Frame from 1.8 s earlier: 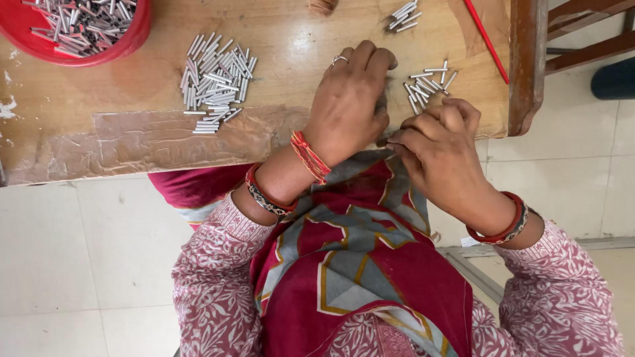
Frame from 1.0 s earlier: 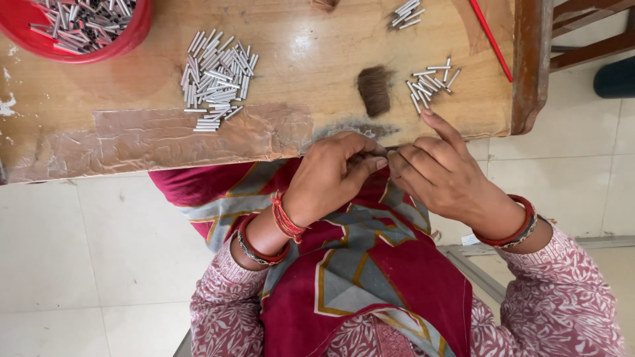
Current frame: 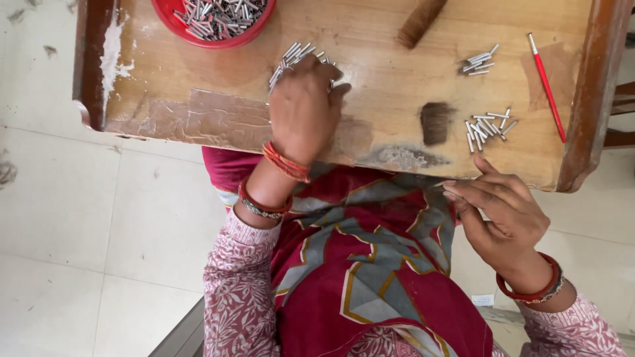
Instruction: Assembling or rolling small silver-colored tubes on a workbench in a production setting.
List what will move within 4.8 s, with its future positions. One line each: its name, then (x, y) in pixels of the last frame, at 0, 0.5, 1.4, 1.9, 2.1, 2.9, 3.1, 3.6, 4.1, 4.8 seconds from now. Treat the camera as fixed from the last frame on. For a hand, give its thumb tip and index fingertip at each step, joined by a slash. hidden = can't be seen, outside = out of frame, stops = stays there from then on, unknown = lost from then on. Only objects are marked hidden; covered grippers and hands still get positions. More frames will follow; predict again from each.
small silver tube: hidden hidden (439, 187) (439, 197) (437, 193) (438, 187) (439, 188) (439, 193) (459, 159) hidden
small bristle tuft: (438, 185) (436, 186) (448, 191) (444, 198) (441, 195) (434, 182) (434, 185) (436, 189) (449, 155) hidden
left hand: (344, 87)/(337, 80) (333, 77)/(334, 72) (425, 178)/(429, 167) (428, 186)/(428, 181) (426, 182)/(427, 176) (424, 185)/(421, 172) (422, 185)/(420, 177) (427, 189)/(423, 182) (437, 159)/(436, 150) (430, 141)/(439, 115)
right hand: (454, 189)/(452, 181) (449, 190)/(448, 180) (450, 193)/(455, 187) (447, 197)/(451, 191) (446, 194)/(449, 185) (445, 196)/(450, 180) (446, 196)/(452, 175) (450, 201)/(445, 182) (468, 169)/(470, 159) (454, 176)/(442, 166)

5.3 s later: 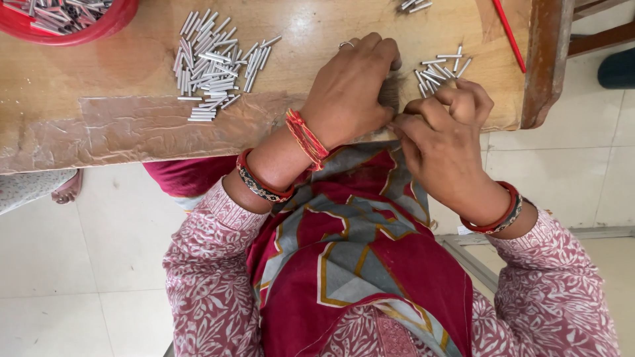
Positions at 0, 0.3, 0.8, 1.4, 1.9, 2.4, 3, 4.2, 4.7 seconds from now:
small silver tube: hidden hidden (271, 37) (271, 37) (271, 37) (304, 57) (398, 160) (396, 151) (398, 157)
small bristle tuft: hidden (384, 130) (381, 134) (390, 154) (393, 156) (393, 156) (405, 163) (404, 154) (394, 152)
left hand: (382, 108)/(391, 66) (375, 95)/(385, 52) (351, 121)/(340, 102) (383, 155)/(377, 151) (386, 157)/(388, 160) (302, 60)/(298, 48) (381, 149)/(384, 142) (379, 146)/(375, 137) (381, 150)/(377, 141)
right hand: (400, 130)/(401, 128) (399, 139)/(399, 133) (396, 144)/(391, 132) (397, 162)/(397, 146) (408, 159)/(402, 152) (410, 155)/(406, 146) (410, 161)/(410, 152) (393, 161)/(403, 124) (403, 161)/(402, 141)

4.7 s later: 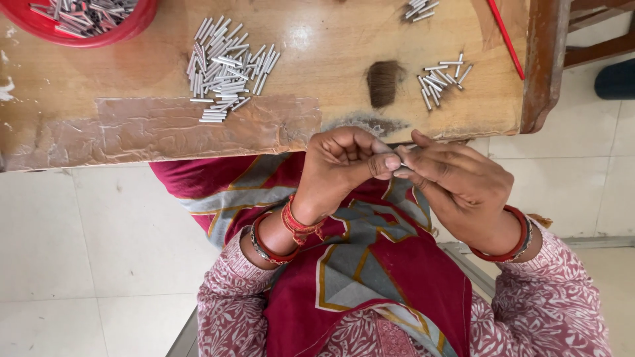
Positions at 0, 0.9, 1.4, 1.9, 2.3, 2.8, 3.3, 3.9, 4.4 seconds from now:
light brown bristle bundle: hidden outside outside outside (371, 1) (386, 41) (395, 80) (391, 87) (385, 89)
dark brown bristle bundle: (383, 83) (383, 83) (383, 83) (383, 83) (383, 83) (383, 83) (396, 130) (396, 138) (389, 134)
left hand: (386, 159)/(382, 151) (335, 17)/outside outside outside outside (350, 33)/(345, 1) (363, 105)/(356, 55) (376, 172)/(363, 114) (387, 126)/(388, 43)
right hand: (407, 170)/(406, 151) outside outside outside (376, 42)/outside (382, 58)/(372, 18) (483, 97)/(448, 40) (467, 155)/(429, 84) (428, 171)/(400, 163)

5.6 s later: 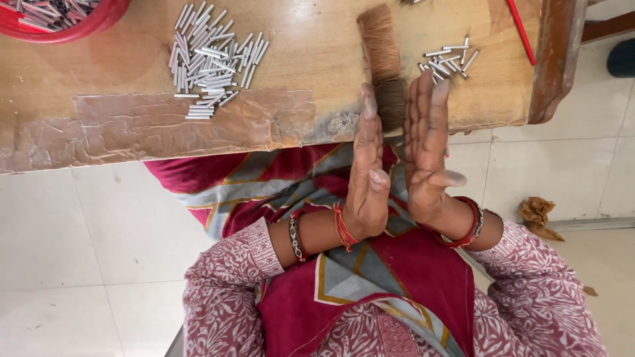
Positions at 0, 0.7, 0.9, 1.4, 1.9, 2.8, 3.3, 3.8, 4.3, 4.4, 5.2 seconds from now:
dark brown bristle bundle: (391, 104) (381, 93) stops
small bristle tuft: hidden hidden hidden (383, 130) (379, 136) (389, 157) (391, 148) (398, 154) (397, 158) (395, 158) (401, 147)
left hand: (379, 173)/(365, 108) (387, 106)/(412, 17) (384, 111)/(409, 18) (381, 101)/(407, 16) (366, 135)/(362, 121) (383, 158)/(383, 161) (261, 56)/(250, 48) (375, 142)/(377, 130) (378, 146)/(379, 142) (377, 144)/(378, 139) (375, 141)/(368, 129)
right hand: (463, 180)/(444, 88) (401, 133)/(399, 128) (397, 134)/(397, 128) (394, 139)/(394, 130) (390, 144)/(391, 137) (412, 158)/(397, 150) (411, 147)/(404, 142) (409, 149)/(409, 142) (401, 154)/(402, 149) (399, 154)/(400, 145) (402, 155)/(401, 132)

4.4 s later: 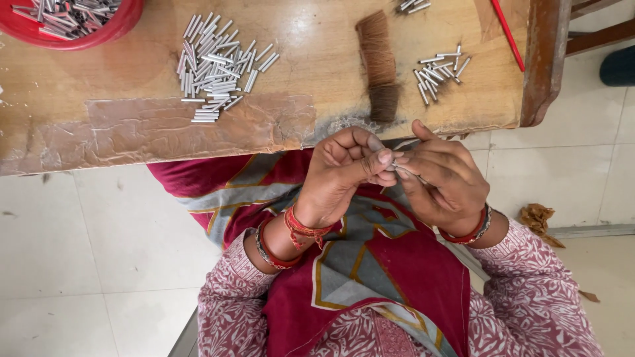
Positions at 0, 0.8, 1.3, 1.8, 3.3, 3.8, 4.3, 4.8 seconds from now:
small silver tube: (393, 166) (394, 152) (397, 168) (405, 129) hidden hidden hidden hidden
small bristle tuft: (397, 168) (402, 158) (392, 164) (393, 126) hidden hidden hidden hidden
small bristle tuft: hidden hidden hidden hidden hidden (378, 144) (392, 159) (392, 165)
left hand: (379, 155)/(380, 150) (377, 152)/(371, 140) (381, 164)/(376, 157) (384, 135)/(380, 123) (382, 123)/(386, 99) (364, 139)/(356, 129) (383, 163)/(379, 158) (387, 168)/(387, 171)
right hand: (400, 164)/(401, 156) (404, 165)/(402, 144) (410, 173)/(399, 153) (419, 135)/(416, 127) (396, 152)/(394, 144) (390, 152)/(388, 146) (403, 166)/(400, 158) (412, 168)/(400, 160)

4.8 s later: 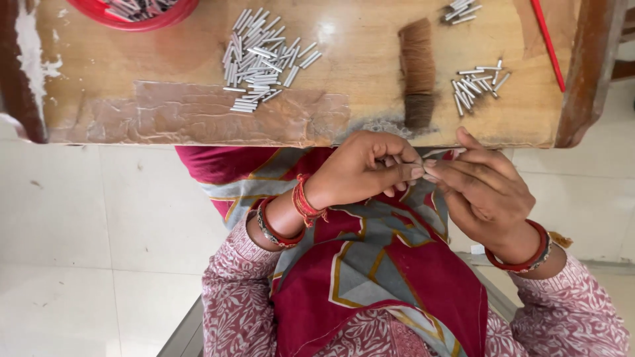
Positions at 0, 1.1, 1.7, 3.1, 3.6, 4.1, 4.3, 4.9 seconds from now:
small silver tube: hidden (430, 174) (424, 170) (430, 176) (462, 113) hidden hidden hidden
small bristle tuft: (423, 167) (436, 179) (429, 174) (425, 171) hidden hidden hidden hidden
left hand: (417, 169)/(416, 173) (419, 160)/(418, 156) (416, 161)/(415, 153) (414, 171)/(412, 163) (416, 123)/(416, 109) (415, 119)/(417, 115) (417, 121)/(420, 104) (420, 131)/(428, 94)
right hand: (442, 172)/(433, 162) (442, 176)/(444, 170) (432, 174)/(434, 161) (439, 182)/(435, 162) (469, 123)/(472, 108) (449, 149)/(429, 144) (439, 151)/(429, 147) (430, 152)/(429, 149)

